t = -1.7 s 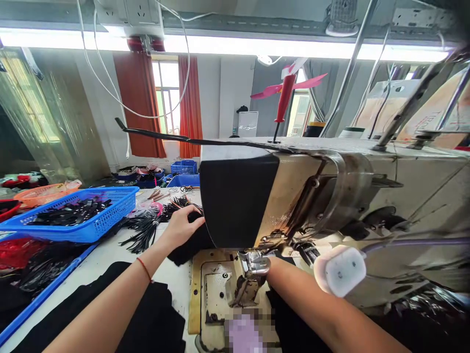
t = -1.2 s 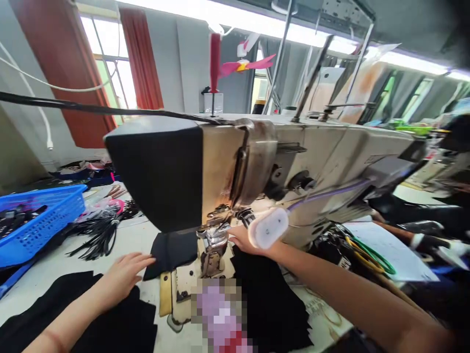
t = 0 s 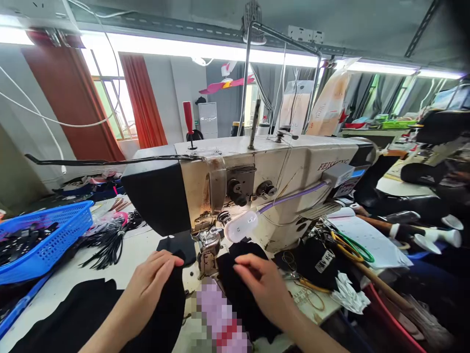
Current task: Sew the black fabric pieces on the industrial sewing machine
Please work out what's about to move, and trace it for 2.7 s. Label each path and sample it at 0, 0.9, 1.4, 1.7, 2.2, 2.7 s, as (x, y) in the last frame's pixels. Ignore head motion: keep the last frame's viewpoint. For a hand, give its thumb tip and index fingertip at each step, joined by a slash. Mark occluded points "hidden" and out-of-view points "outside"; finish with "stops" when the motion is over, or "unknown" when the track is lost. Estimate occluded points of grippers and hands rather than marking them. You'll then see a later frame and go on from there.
black fabric piece: (166, 312) (192, 287) (204, 294) (202, 289) (201, 267) (200, 262)
left hand: (171, 259)/(183, 266) (185, 257)/(183, 260) (197, 254)/(192, 259) (201, 251)/(195, 257) (201, 239)/(200, 241) (198, 238)/(198, 244)
right hand: (235, 263)/(231, 266) (213, 278)/(211, 282) (217, 279)/(219, 288) (216, 278)/(219, 286) (210, 261)/(214, 264) (207, 260)/(212, 259)

